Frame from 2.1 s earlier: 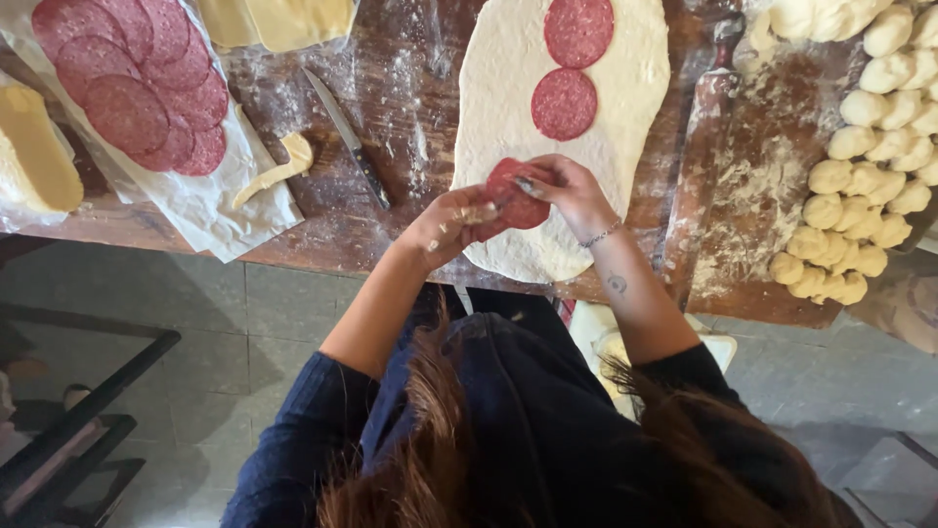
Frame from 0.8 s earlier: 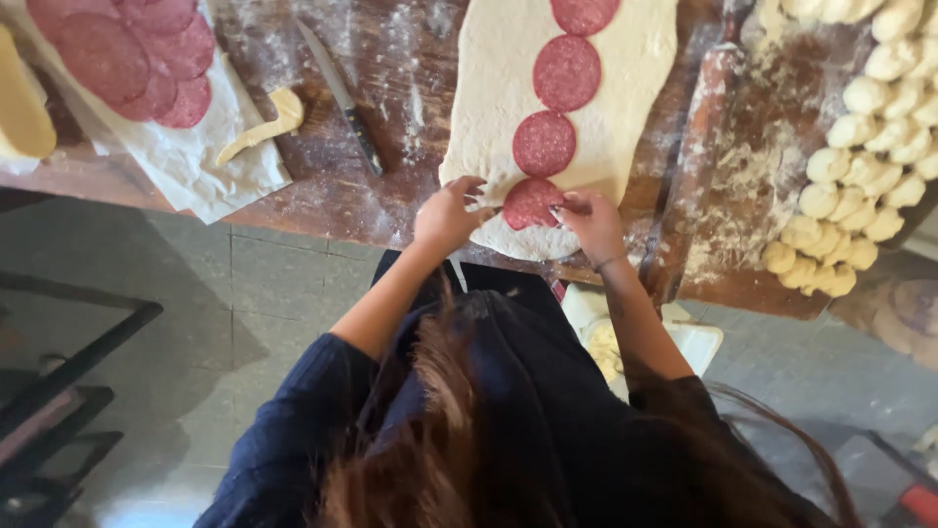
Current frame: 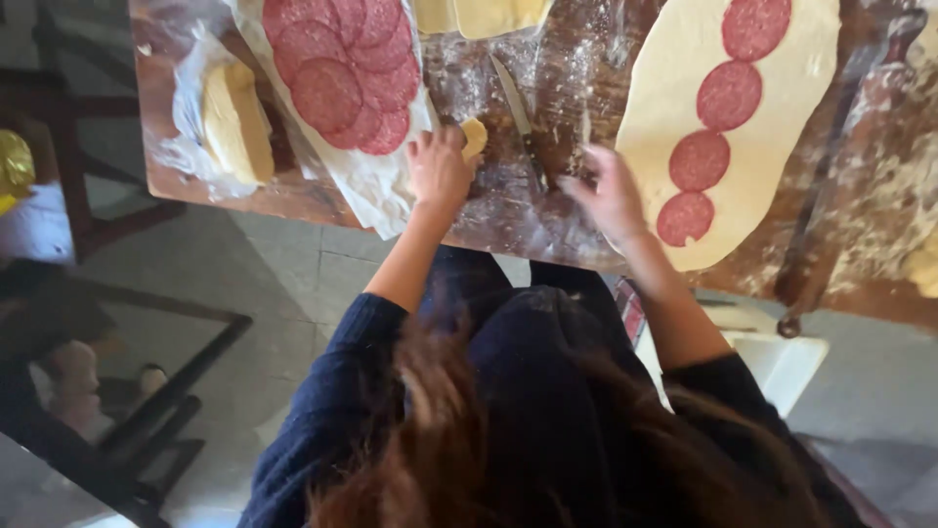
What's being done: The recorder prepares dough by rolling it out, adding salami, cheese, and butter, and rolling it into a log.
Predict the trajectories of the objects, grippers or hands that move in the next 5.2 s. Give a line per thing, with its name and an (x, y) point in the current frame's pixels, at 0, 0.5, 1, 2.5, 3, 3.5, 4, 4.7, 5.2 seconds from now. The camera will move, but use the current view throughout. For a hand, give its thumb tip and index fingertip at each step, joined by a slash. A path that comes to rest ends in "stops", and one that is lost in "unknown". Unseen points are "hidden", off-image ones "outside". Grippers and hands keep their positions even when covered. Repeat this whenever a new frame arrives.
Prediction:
long butter strip: (471, 138) (490, 142) (615, 139) (593, 140) (645, 183) (674, 220) (658, 211) (670, 165) (670, 165)
small square butter piece: hidden hidden hidden (708, 24) (719, 2) stops
short curved butter piece: hidden hidden hidden hidden (658, 126) (669, 99) (688, 96) (693, 73) (693, 73)
black-handled knife: (522, 125) (559, 143) (631, 166) outside (724, 133) (729, 208) (693, 181) (555, 164) (399, 167)
left hand: (477, 163)/(459, 137) (470, 114)/(494, 105) (620, 137)/(640, 117) (614, 84)/(627, 74) (679, 130)/(684, 108) (675, 100)/(682, 87) (709, 100)/(699, 47) (509, 206)/(478, 193) (363, 65)/(328, 43)
right hand: (567, 180)/(592, 146) (557, 188)/(559, 173) (635, 239)/(649, 217) (711, 27)/(738, 8) (677, 167)/(688, 151) (695, 222)/(717, 221) (679, 205)/(699, 200) (583, 200)/(594, 194) outside

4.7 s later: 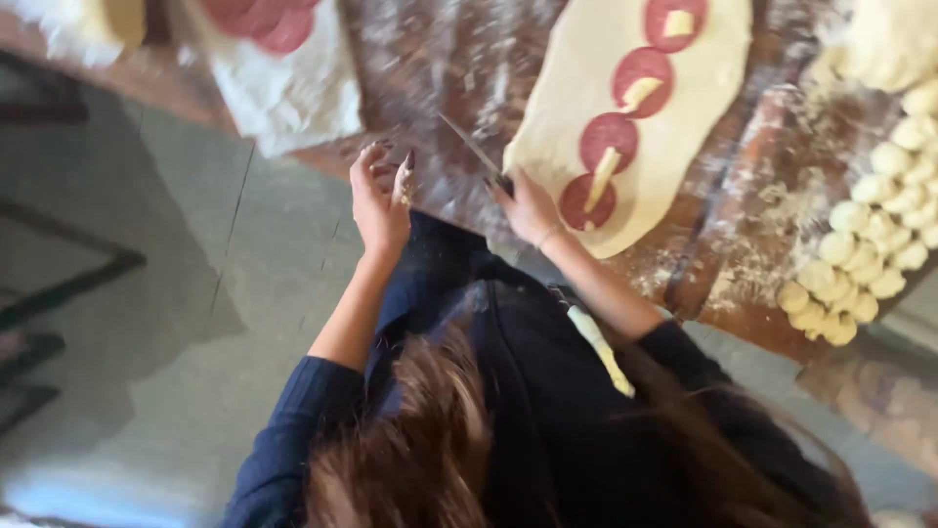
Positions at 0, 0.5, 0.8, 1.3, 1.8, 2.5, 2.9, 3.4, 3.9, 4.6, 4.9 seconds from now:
black-handled knife: (481, 157) (333, 135) stops
left hand: (405, 169)/(374, 147) outside outside outside outside outside outside outside outside outside outside
right hand: (490, 189)/(504, 186) outside outside outside outside outside unknown

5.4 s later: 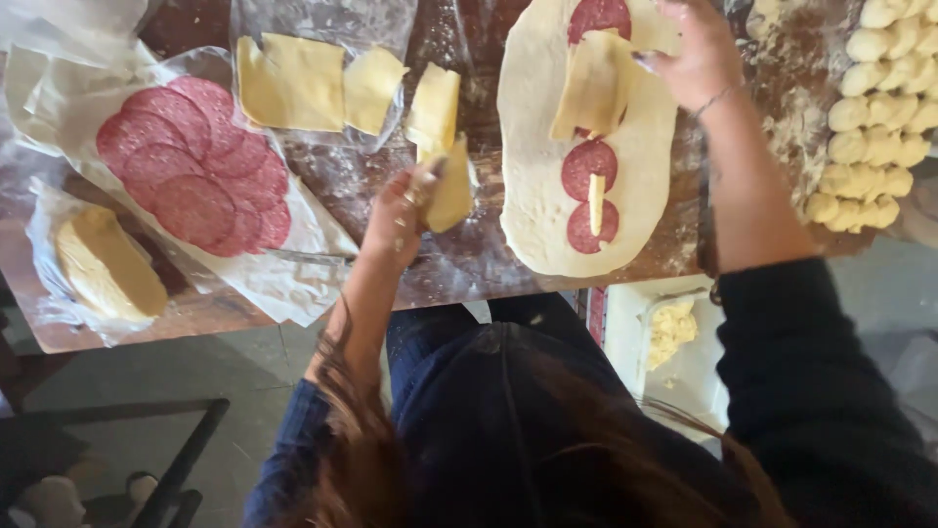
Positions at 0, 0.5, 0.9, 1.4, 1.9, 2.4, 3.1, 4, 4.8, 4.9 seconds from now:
small yellow cheese slice: (448, 188) (631, 219) (588, 152) stops
folded yellow cheese slice: (434, 107) (434, 107) (434, 107) (475, 155) (503, 214) (514, 189) (526, 203) (540, 181) (540, 179) (543, 199)
left hand: (430, 174)/(436, 165) (619, 217)/(619, 195) (494, 166)/(451, 132) (440, 175)/(450, 169) (470, 212)/(489, 190) (489, 190)/(512, 186) (516, 191)/(533, 195) (526, 197)/(526, 186) (491, 187)/(516, 172) (510, 196)/(525, 186)
right hand: (634, 63)/(647, 17) (648, 236)/(644, 206) (630, 233)/(656, 184) (513, 181)/(505, 155) (528, 203)/(535, 177) (518, 217)/(523, 183) (544, 204)/(540, 186) (557, 187)/(540, 182) (628, 154)/(592, 145) (624, 154)/(593, 147)

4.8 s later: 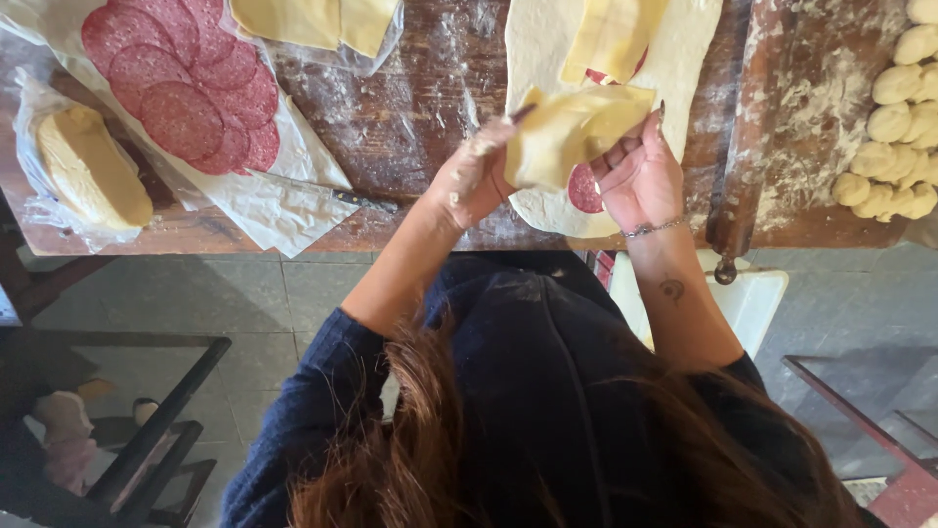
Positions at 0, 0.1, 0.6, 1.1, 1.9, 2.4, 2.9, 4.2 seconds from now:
folded yellow cheese slice: (564, 136) (565, 160) (464, 104) (513, 124) (377, 31) (377, 31) (377, 31) hidden
rolled-out dough sheet: (608, 85) (608, 85) (608, 85) (608, 85) (608, 85) (614, 138) (670, 96) (684, 102)
left hand: (511, 127)/(539, 117) (530, 143)/(548, 136) (436, 95)/(446, 86) (487, 123)/(496, 112) (423, 93)/(383, 70) (561, 255)/(531, 241) (644, 268)/(641, 250) (669, 272)/(666, 241)
right hand: (661, 113)/(624, 102) (656, 114)/(624, 105) (716, 128)/(689, 129) (585, 148)/(583, 119) (686, 73)/(709, 42) (598, 24)/outside outside (726, 21)/(695, 31)

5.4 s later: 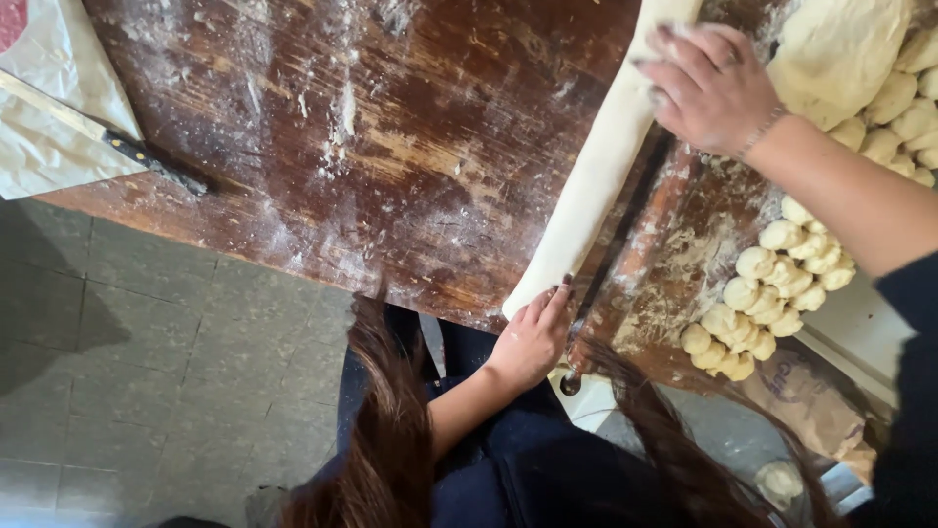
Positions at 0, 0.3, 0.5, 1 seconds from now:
rolled-out dough sheet: (605, 158) (608, 170) (598, 192) (589, 194)
left hand: (564, 336)/(565, 303) (554, 341)/(553, 308) (521, 315)/(513, 288) (541, 297)/(519, 266)
right hand: (657, 95)/(647, 57) (641, 108)/(671, 30) (580, 212)/(600, 154) (580, 280)/(586, 258)

